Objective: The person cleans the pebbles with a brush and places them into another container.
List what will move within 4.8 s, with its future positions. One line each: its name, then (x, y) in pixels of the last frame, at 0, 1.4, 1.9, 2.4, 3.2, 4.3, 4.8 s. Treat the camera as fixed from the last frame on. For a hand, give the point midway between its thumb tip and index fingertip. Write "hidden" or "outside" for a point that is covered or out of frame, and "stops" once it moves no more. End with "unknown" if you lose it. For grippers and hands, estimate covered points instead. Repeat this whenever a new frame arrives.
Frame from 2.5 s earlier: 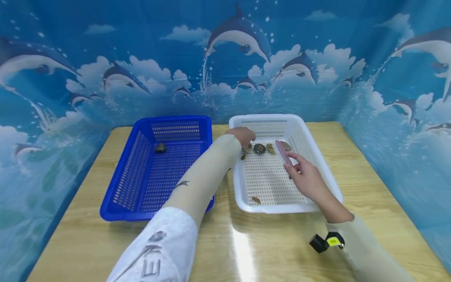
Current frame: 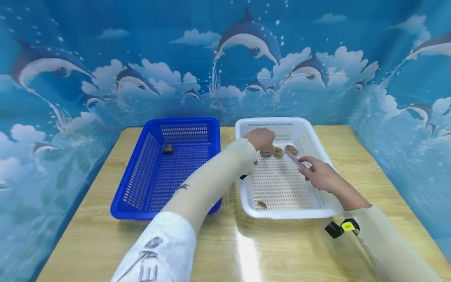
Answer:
pink scrub brush: (295, 161) (287, 155) (284, 153) (282, 152) (276, 151) stops
light tan pebble: (271, 149) (256, 152) (259, 153) (262, 154) (265, 156) (264, 153) (263, 153)
left hand: (270, 150) (256, 147) (258, 148) stops
right hand: (298, 164) (290, 157) (287, 156) (283, 156) (277, 156) stops

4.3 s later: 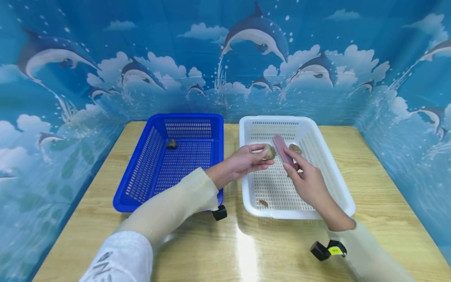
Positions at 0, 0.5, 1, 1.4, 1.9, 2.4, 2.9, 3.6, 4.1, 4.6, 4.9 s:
left hand: (267, 148) (266, 147) (266, 148) (266, 148) (269, 150) (271, 151) (272, 149) (274, 153) (274, 152) stops

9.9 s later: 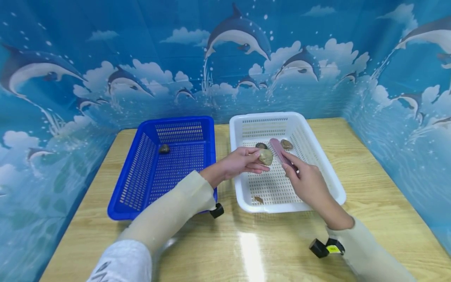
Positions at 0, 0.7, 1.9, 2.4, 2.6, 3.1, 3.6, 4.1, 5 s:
pink scrub brush: (281, 154) (275, 154) (272, 154) (275, 150) (275, 150) (274, 152) (270, 156) (275, 152) (273, 154)
right hand: (282, 157) (279, 158) (275, 158) (277, 153) (277, 153) (276, 156) stops

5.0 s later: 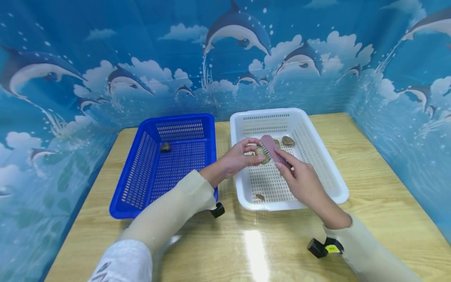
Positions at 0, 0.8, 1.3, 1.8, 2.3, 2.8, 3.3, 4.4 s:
light tan pebble: (262, 155) (260, 156) (234, 139) (194, 124) (182, 135) (182, 143) (178, 145) (178, 145)
left hand: (262, 151) (261, 153) (235, 136) (195, 121) (181, 133) (182, 144) (178, 143) (205, 115)

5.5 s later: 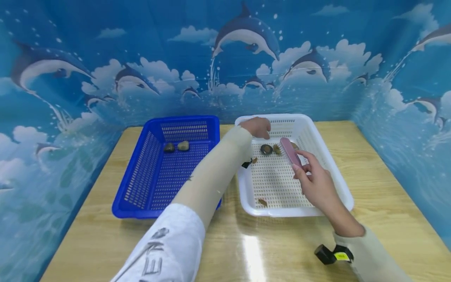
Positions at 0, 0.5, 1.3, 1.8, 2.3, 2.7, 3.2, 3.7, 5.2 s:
pink scrub brush: (290, 153) (292, 155) (288, 154) (285, 152) (285, 151) (284, 151) (280, 150) stops
left hand: (269, 134) (269, 146) (266, 149) (265, 150) (271, 154) (270, 154) (269, 143) (266, 146) (270, 151)
right hand: (293, 158) (296, 159) (292, 159) (290, 157) (289, 155) (289, 155) (284, 154) (281, 158) (281, 157)

